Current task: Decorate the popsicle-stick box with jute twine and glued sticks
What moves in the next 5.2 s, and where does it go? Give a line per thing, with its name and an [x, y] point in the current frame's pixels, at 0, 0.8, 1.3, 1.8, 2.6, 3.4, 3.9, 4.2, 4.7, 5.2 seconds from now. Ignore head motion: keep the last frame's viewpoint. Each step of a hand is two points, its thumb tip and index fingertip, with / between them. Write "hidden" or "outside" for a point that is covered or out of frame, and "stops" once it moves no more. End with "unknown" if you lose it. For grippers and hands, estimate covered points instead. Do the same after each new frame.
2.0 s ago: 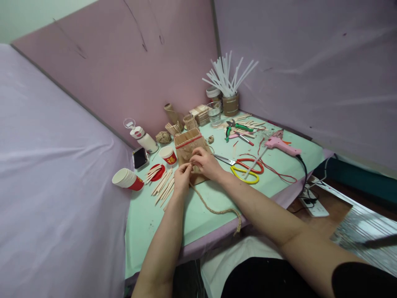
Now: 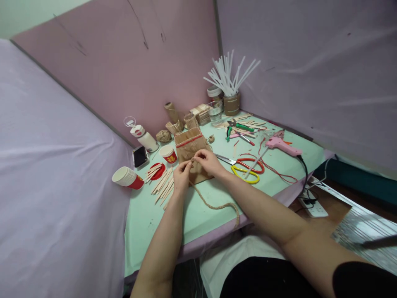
braided jute rope: [208, 205] [208, 205] [210, 205] [208, 204] [208, 205] [210, 209] [212, 211] [212, 211] [212, 212] [214, 214]
left hand: [192, 162]/[193, 162] [194, 163]/[195, 164] [193, 163]/[192, 163] [190, 162]/[190, 161] [192, 163]/[192, 163] [192, 161]/[191, 162] [200, 165]/[199, 168] [200, 165]/[198, 168] [196, 163]/[196, 165] [195, 163]/[194, 167]

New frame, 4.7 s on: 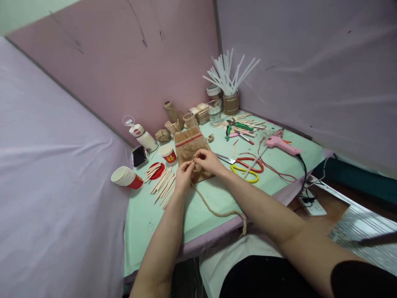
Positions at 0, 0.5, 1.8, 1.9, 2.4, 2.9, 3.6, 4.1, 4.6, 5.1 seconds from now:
left hand: [195, 162]/[195, 164] [194, 163]/[193, 167] [200, 165]/[201, 171] [199, 164]/[200, 170] [194, 162]/[194, 161] [192, 163]/[191, 160] [194, 164]/[191, 163] stops

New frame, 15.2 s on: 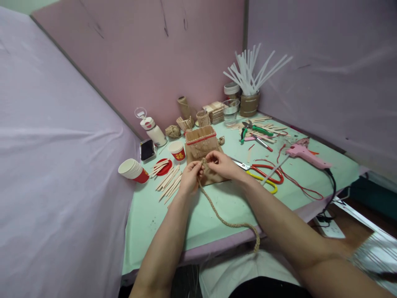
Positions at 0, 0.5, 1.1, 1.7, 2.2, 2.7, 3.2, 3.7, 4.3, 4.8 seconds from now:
right hand: [208, 162]/[206, 160] [208, 158]/[207, 161] [208, 158]/[208, 160] [209, 153]/[206, 157] [207, 160]/[204, 162] [210, 160]/[202, 153] [208, 158]/[208, 160] [209, 157]/[206, 159] [207, 159]/[206, 156] [208, 159]/[208, 155]

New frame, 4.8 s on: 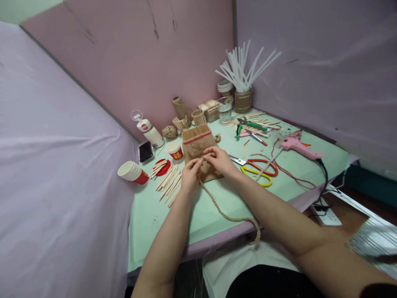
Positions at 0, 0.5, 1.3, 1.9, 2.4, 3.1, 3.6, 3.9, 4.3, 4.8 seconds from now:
right hand: [204, 157]/[204, 153] [203, 157]/[202, 159] [201, 161]/[200, 162] [200, 160]/[199, 162] [201, 156]/[202, 158] [205, 154]/[207, 157] [202, 156]/[203, 158] [202, 160]/[203, 160] [204, 155]/[207, 158] [204, 152]/[206, 156]

